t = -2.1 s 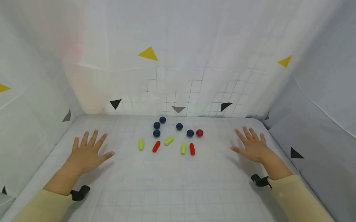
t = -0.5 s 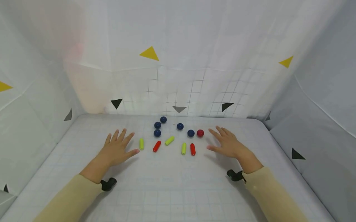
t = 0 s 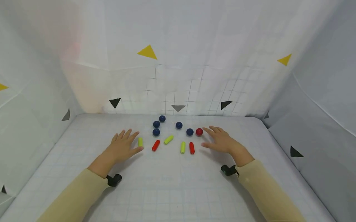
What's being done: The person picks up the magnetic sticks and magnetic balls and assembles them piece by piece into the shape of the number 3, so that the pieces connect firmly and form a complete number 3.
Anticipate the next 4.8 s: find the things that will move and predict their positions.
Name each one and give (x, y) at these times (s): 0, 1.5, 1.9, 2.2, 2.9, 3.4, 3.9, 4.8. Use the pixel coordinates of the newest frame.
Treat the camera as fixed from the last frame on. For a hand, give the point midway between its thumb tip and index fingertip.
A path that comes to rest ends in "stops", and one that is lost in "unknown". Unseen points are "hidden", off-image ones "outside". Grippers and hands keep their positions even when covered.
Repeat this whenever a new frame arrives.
yellow-green magnetic stick: (140, 142) (141, 143) (141, 142) (141, 143) (147, 148) (159, 156) (168, 163) (172, 169)
red magnetic ball: (199, 132) (199, 132) (200, 132) (200, 134) (199, 143) (195, 150) (189, 160) (183, 168)
right hand: (206, 136) (201, 132) (202, 133) (203, 134) (202, 144) (197, 153) (192, 162) (186, 169)

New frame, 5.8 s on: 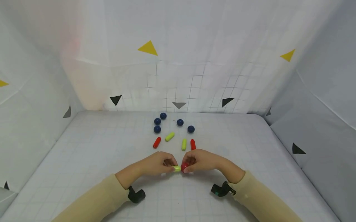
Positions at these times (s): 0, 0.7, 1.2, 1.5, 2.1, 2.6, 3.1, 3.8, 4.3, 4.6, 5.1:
dark blue magnetic ball: (157, 129) (157, 129) (157, 129) (157, 129) (157, 129) (157, 129) (157, 129) (158, 133) (160, 144) (160, 153) (159, 164)
left hand: (179, 170) (179, 168) (173, 148) (168, 136) (163, 128) (163, 128) (163, 129) (163, 133) (166, 144) (165, 153) (165, 163)

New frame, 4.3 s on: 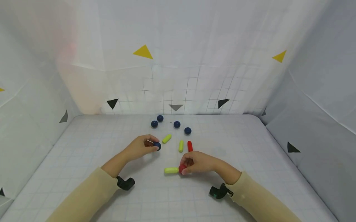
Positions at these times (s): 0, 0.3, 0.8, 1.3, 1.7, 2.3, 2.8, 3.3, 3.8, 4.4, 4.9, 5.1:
dark blue magnetic ball: (157, 146) (156, 155) (156, 165) (159, 168) (160, 171) (160, 171) (160, 171) (160, 171) (161, 171) stops
left hand: (162, 146) (162, 155) (162, 165) (164, 168) (165, 169) (166, 170) (166, 170) (166, 170) (167, 170) (170, 171) (174, 172) (175, 173)
right hand: (185, 170) (185, 171) (185, 170) (185, 170) (185, 170) (185, 170) (187, 168) (193, 151) (193, 144) (192, 145) stops

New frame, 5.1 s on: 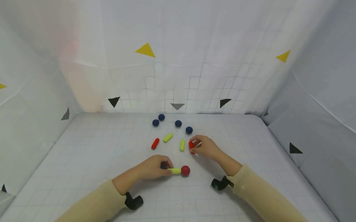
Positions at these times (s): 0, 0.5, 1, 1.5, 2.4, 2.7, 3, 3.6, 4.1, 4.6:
red magnetic stick: (192, 147) (190, 151) (189, 155) (189, 157) stops
right hand: (193, 147) (192, 149) (191, 153) (191, 155) (190, 156) (191, 154) (193, 152) (196, 137) (195, 130) (192, 128)

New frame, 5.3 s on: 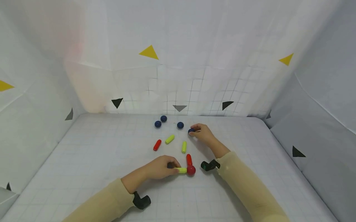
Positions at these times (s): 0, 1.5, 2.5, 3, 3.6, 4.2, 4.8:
dark blue magnetic ball: (191, 131) (192, 145) (191, 147) (190, 150) stops
left hand: (183, 170) (188, 172) (195, 172) stops
right hand: (194, 131) (194, 144) (193, 145) (193, 148) (193, 149) (193, 149) (197, 150)

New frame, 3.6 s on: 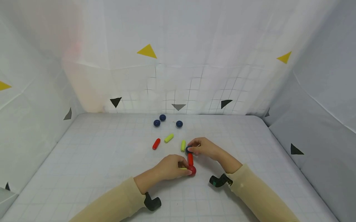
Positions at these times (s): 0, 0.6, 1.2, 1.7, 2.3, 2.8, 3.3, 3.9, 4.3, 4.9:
left hand: (194, 172) (193, 171) (192, 171) (191, 169) (187, 154) (186, 144) (187, 142) (188, 146) (185, 145) (189, 139)
right hand: (192, 148) (192, 148) (196, 148) (197, 155) (195, 158) stops

